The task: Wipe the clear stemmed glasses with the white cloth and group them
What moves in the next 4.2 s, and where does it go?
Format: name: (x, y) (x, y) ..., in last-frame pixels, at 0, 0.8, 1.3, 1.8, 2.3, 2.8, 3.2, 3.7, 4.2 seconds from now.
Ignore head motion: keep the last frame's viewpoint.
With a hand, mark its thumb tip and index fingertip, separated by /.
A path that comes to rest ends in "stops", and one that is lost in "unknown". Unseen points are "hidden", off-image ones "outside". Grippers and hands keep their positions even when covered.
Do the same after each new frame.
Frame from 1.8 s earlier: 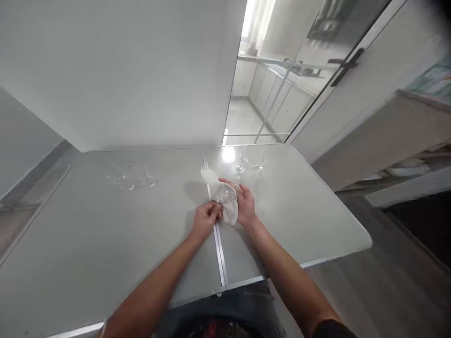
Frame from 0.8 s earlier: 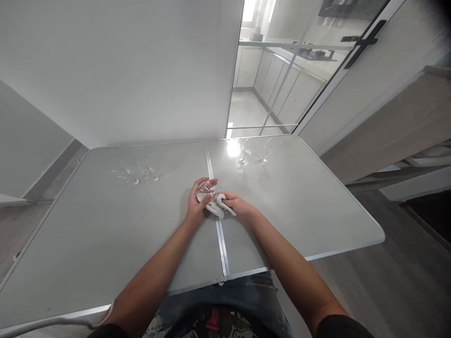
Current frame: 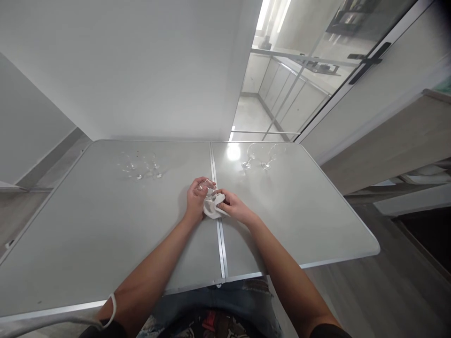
white cloth: (214, 206) (215, 198) (216, 197) (223, 192) (231, 186) (233, 186) (233, 189) (243, 208) (256, 197)
clear stemmed glass: (206, 191) (203, 189) (202, 189) (204, 188) (209, 187) (211, 188) (209, 185) (211, 186) (249, 178)
left hand: (207, 186)/(206, 181) (203, 184)/(201, 181) (203, 183)/(201, 180) (202, 183)/(199, 179) (215, 190)/(201, 183) (217, 191)/(201, 184) (216, 190)/(200, 183) (218, 192)/(202, 183) (220, 197)/(216, 184)
right hand: (215, 203)/(213, 196) (215, 205)/(214, 200) (215, 206)/(213, 198) (222, 195)/(222, 188) (230, 184)/(233, 176) (232, 186)/(233, 180) (235, 186)/(234, 181) (237, 196)/(229, 193) (253, 184)/(249, 180)

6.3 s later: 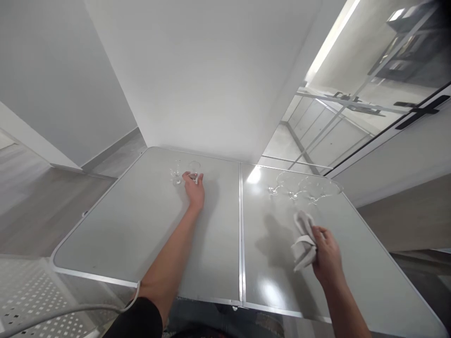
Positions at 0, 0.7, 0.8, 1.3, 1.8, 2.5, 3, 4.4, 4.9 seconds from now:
white cloth: hidden (248, 229) (259, 237) (294, 242) (259, 221) (248, 224) (256, 227) (271, 209) (258, 203)
clear stemmed glass: (194, 174) (232, 205) (232, 205) (235, 205) (243, 213) (242, 221) (245, 219) (257, 212) (250, 205)
left hand: (202, 175)/(193, 172) (243, 209)/(236, 207) (244, 211)/(237, 209) (243, 212)/(237, 207) (244, 223)/(241, 207) (245, 235)/(241, 233) (249, 231)/(246, 217) (251, 224)/(254, 216) (244, 211)/(241, 220)

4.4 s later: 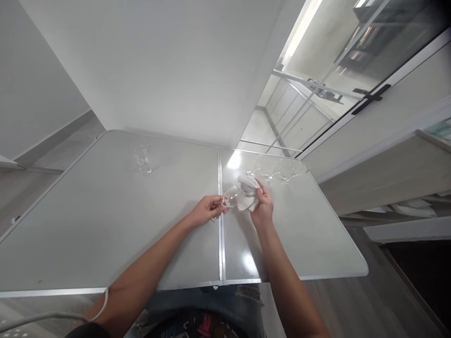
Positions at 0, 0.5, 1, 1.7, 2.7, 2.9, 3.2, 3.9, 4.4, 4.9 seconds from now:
white cloth: (247, 192) (235, 188) (230, 200) (216, 189) (212, 209) (215, 210) (219, 204) (226, 192) (230, 188) (229, 194)
clear stemmed glass: (233, 197) (226, 190) (228, 203) (217, 189) (208, 189) (211, 189) (211, 189) (214, 195) (215, 203) (216, 198)
left hand: (228, 209)/(232, 201) (221, 197)/(219, 206) (221, 211)/(222, 213) (218, 196)/(214, 209) (210, 192)/(209, 182) (211, 193)/(210, 182) (214, 195)/(208, 180) (220, 200)/(207, 190) (220, 203)/(214, 194) (220, 202)/(214, 193)
right hand: (255, 188)/(253, 180) (232, 203)/(235, 184) (230, 193)/(223, 196) (221, 196)/(220, 189) (213, 201)/(213, 205) (216, 202)/(216, 204) (222, 195)/(221, 196) (224, 190)/(222, 188) (224, 192)/(226, 186) (223, 193)/(224, 190)

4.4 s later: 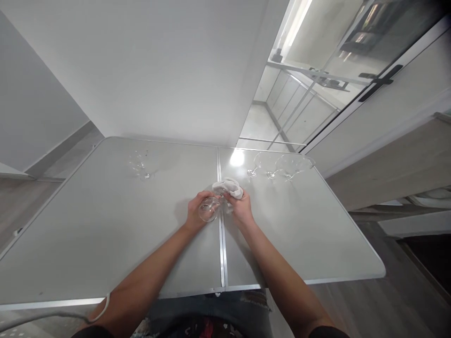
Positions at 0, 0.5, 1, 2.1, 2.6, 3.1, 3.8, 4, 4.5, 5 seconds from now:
white cloth: (229, 190) (228, 195) (230, 201) (266, 193) (264, 197) (245, 211) (240, 187) (227, 191) (239, 199) (231, 197)
clear stemmed glass: (210, 207) (211, 202) (205, 193) (270, 178) stops
clear stemmed glass: (141, 167) (141, 167) (141, 167) (141, 167) (141, 167) (140, 166) (217, 196) (218, 196) (214, 192) (212, 191)
left hand: (219, 205)/(212, 197) (219, 204)/(212, 195) (215, 195)/(204, 185) (208, 192)/(206, 191) (153, 175)/(133, 172) (154, 166)/(138, 158) (219, 203)/(218, 187) (219, 204)/(218, 188) (215, 199)/(213, 183) (213, 197)/(209, 181)
right hand: (223, 194)/(225, 188) (221, 196)/(223, 192) (224, 201)/(221, 194) (266, 187)/(268, 185) (262, 189)/(268, 188) (248, 193)/(248, 202) (239, 185)/(243, 190) (226, 195)/(228, 191) (239, 188)/(246, 193) (239, 187)/(236, 190)

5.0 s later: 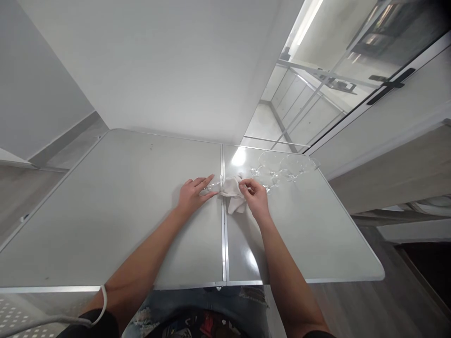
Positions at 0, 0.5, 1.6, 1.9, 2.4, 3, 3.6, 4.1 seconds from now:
white cloth: (235, 193) (246, 188) (228, 197) (232, 198) (230, 197) (229, 198) (225, 202) (224, 198)
clear stemmed glass: (216, 187) (221, 188) (222, 197) (222, 199) (224, 194) (224, 195) (221, 199) (217, 202)
left hand: (216, 193)/(214, 176) (218, 196)/(219, 180) (223, 205)/(225, 191) (225, 208)/(224, 190) (219, 200)/(222, 186) (220, 203)/(219, 188) (219, 207)/(217, 192) (217, 202)/(212, 210)
right hand: (243, 184)/(240, 187) (251, 183)/(252, 178) (232, 206)/(229, 185) (234, 208)/(230, 196) (234, 204)/(231, 179) (235, 205)/(231, 175) (233, 207)/(226, 178) (234, 206)/(224, 183)

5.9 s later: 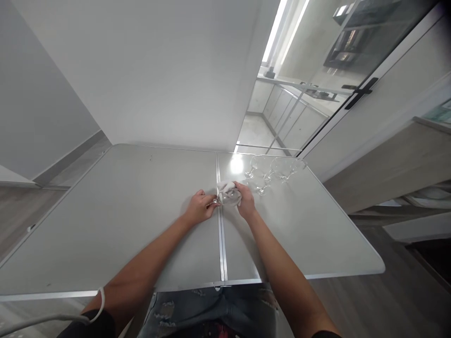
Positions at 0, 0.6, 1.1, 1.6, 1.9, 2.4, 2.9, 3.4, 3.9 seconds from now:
white cloth: (230, 192) (218, 201) (217, 205) (215, 207) (215, 199) (219, 190) (220, 193) stops
clear stemmed glass: (225, 195) (213, 188) (209, 190) (209, 190) (205, 187) (203, 186) (209, 191) (207, 189) (214, 193)
left hand: (219, 203)/(217, 201) (216, 195)/(210, 174) (210, 193)/(212, 181) (209, 193)/(211, 181) (210, 193)/(207, 179) (209, 193)/(200, 176) (216, 199)/(207, 180) (214, 198)/(206, 179) (218, 200)/(212, 182)
right hand: (236, 182)/(225, 188) (215, 199)/(214, 193) (214, 205)/(213, 204) (213, 204)/(214, 203) (217, 195)/(216, 198) (225, 185)/(220, 187) (219, 192)/(220, 192) (219, 192)/(218, 189) (217, 196)/(218, 191)

